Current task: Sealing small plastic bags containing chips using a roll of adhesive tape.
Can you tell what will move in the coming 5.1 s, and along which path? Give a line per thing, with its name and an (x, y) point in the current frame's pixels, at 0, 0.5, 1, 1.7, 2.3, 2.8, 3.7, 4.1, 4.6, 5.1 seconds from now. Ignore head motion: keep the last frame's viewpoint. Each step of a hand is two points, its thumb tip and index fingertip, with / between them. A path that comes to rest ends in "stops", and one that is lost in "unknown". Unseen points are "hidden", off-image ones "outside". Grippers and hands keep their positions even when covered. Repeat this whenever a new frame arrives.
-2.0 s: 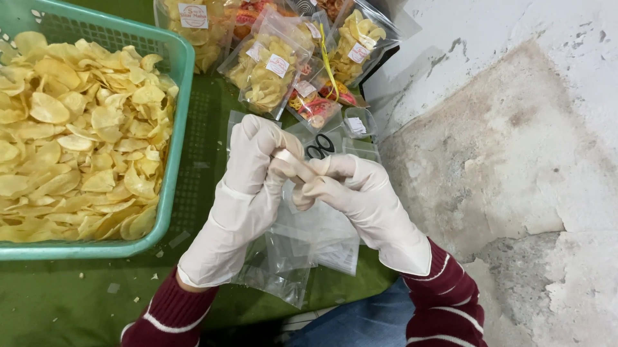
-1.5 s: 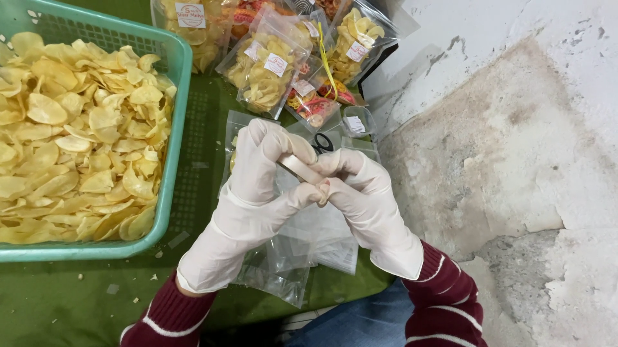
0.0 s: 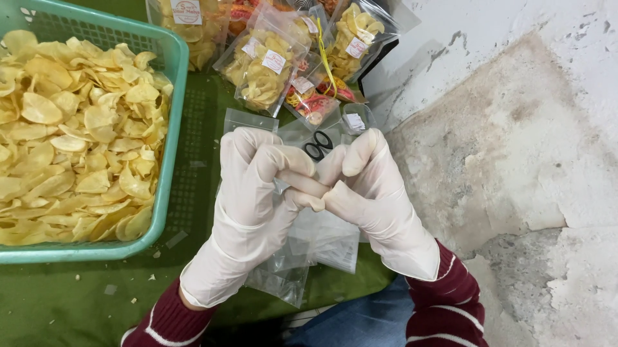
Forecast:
roll of adhesive tape: (301, 183) (300, 185) (301, 187) (280, 136) (287, 142) (281, 130) (254, 133) (251, 132) (236, 139) (249, 141)
left hand: (294, 163)/(301, 182) (294, 162)/(300, 184) (288, 152)/(309, 184) (312, 159)/(298, 136) (318, 156)/(319, 149) (317, 148)/(312, 159) (272, 126)/(252, 126) (232, 113)/(251, 101) (227, 109)/(234, 115) (251, 144)/(260, 127)
right hand: (326, 191)/(356, 171) (326, 197)/(355, 174) (318, 195)/(349, 181) (344, 152)/(348, 151) (343, 156)/(340, 152) (340, 145)/(340, 159) (320, 132)/(326, 142) (317, 123)/(320, 127) (297, 129)/(305, 139) (336, 115)/(335, 114)

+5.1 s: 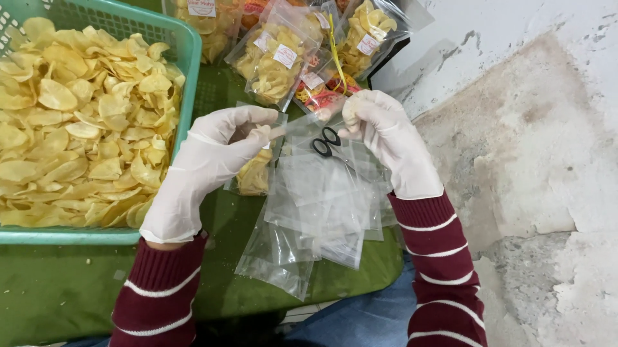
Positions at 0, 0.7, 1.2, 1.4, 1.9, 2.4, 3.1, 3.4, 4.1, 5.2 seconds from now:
roll of adhesive tape: (261, 133) hidden hidden hidden (302, 147) (329, 174) (336, 182) (305, 181) (280, 162) (314, 134)
left hand: (262, 137)/(272, 120) (247, 104)/(244, 116) (248, 109)/(241, 116) (243, 101)/(238, 114) (306, 125)/(291, 114) (355, 119)/(352, 102) (370, 118)/(369, 112) (363, 111)/(353, 104) (315, 69)/(313, 72) (239, 106)/(235, 109)
right hand: (347, 111)/(346, 110) (305, 136)/(303, 137) (301, 139)/(300, 141) (310, 124)/(309, 126) (371, 62)/(378, 70) (367, 110)/(398, 117) (372, 125)/(388, 134) (368, 114)/(390, 123) (334, 144)/(378, 46) (316, 118)/(311, 103)

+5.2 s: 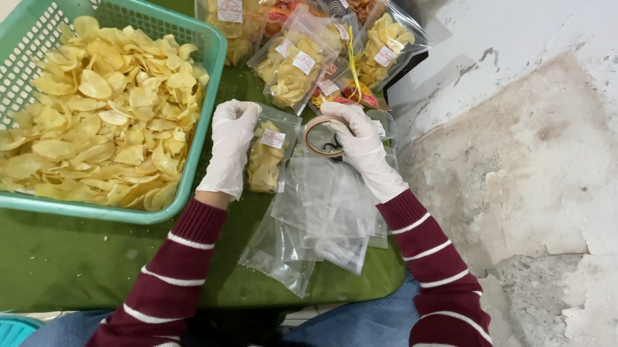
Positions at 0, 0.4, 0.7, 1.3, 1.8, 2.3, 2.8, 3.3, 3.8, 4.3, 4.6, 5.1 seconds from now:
roll of adhesive tape: (326, 136) (324, 136) (322, 139) (319, 155) (313, 153) (308, 150) (315, 152) (299, 157) (302, 169) (304, 170) (304, 167) (323, 140)
left hand: (256, 106)/(253, 108) (261, 113)/(260, 115) (253, 124)/(252, 127) (254, 111)/(251, 114) (248, 107)/(247, 109) (248, 107)/(247, 109) (251, 113)/(251, 118) (251, 113)/(252, 117) (264, 118)/(264, 122) (266, 121)/(265, 125) (266, 120)/(264, 122) (249, 123)/(250, 126)
right hand: (329, 121)/(325, 106) (327, 121)/(324, 107) (320, 128)/(319, 113) (321, 123)/(306, 125) (310, 129)/(296, 131) (306, 118)/(297, 127) (317, 122)/(303, 129) (294, 130)/(282, 136) (302, 140)/(283, 143) (303, 142)/(288, 147) (303, 139)/(292, 145) (318, 123)/(317, 113)

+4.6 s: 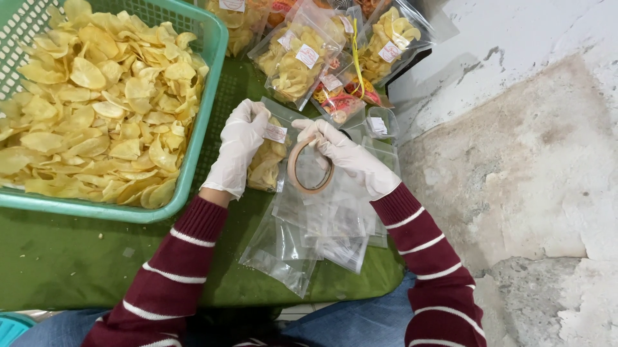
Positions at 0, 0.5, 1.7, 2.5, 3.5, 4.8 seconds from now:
roll of adhesive tape: (311, 166) (328, 137) (325, 143) (321, 149) (319, 152) (323, 137)
small labelled bag of chips: (269, 149) (269, 149) (269, 149) (277, 148) (278, 130) (274, 147)
left hand: (268, 114)/(266, 116) (251, 117)/(251, 121) (245, 118)/(240, 126) (258, 132)/(248, 125) (286, 143)/(289, 150) (293, 146)/(291, 147)
right hand: (310, 137)/(299, 142) (323, 120)/(322, 109) (319, 129)/(317, 121) (307, 141)/(307, 133) (310, 144)/(303, 141) (330, 142)/(335, 131)

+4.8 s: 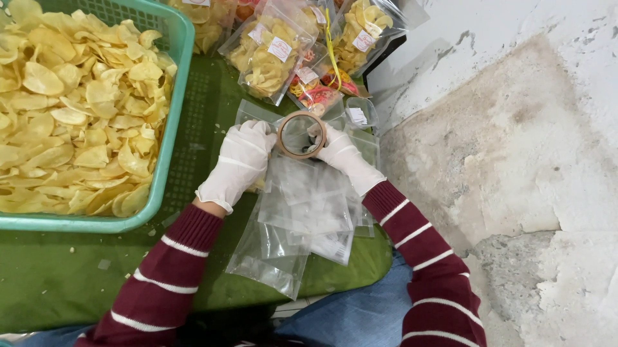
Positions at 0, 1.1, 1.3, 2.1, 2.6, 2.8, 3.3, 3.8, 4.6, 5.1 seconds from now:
roll of adhesive tape: (301, 135) (290, 143) stops
black-handled scissors: (315, 146) (290, 124) (281, 126) (288, 113) (341, 139) (347, 139) (325, 153) (318, 150) (322, 155) (314, 152)
left hand: (271, 146)/(268, 147) (266, 152)/(273, 128) (268, 152)/(273, 128) (263, 149)/(271, 141) (262, 151)/(261, 145) (260, 149)/(261, 149) (256, 148)/(260, 152) (267, 143)/(254, 100) (240, 112)/(214, 71) (223, 123)/(193, 95)
right hand: (310, 139)/(314, 128) (288, 119)/(303, 110) (278, 122)/(291, 110) (296, 92)/(310, 94) (334, 113)/(341, 112) (341, 112)/(350, 114) (321, 139)/(327, 136) (321, 139)/(325, 135) (300, 124)/(296, 108) (295, 116)/(294, 103)

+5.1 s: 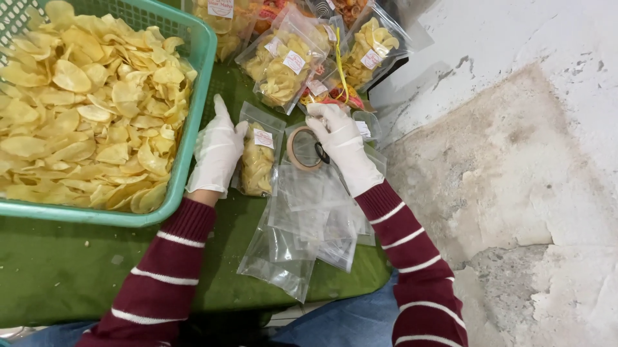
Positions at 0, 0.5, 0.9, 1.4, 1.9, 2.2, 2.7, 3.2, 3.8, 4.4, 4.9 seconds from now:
small labelled bag of chips: (259, 152) (266, 127) (277, 109) (266, 114) (283, 92) (308, 31) (277, 21) (280, 34) stops
empty clear zip bag: hidden hidden hidden hidden hidden hidden hidden (372, 184) (372, 184) (378, 179) (342, 145)
left hand: (242, 126)/(214, 98) (247, 94)/(238, 70) (243, 79)/(236, 64) (251, 89)/(250, 95) (201, 75)/(232, 72) (218, 84)/(239, 77) (223, 83)/(244, 79) (247, 90)/(249, 90) (256, 88)/(256, 92) (254, 89)/(253, 87) (312, 102)/(305, 84)
right hand: (309, 123)/(309, 111) (311, 140)/(311, 125) (271, 142)/(277, 117) (269, 143)/(275, 131) (291, 115)/(296, 116) (315, 41)/(314, 49) (299, 38)/(301, 24) (314, 175)/(311, 166) (353, 145)/(362, 136) (394, 149)/(397, 143) (378, 106)/(382, 103)

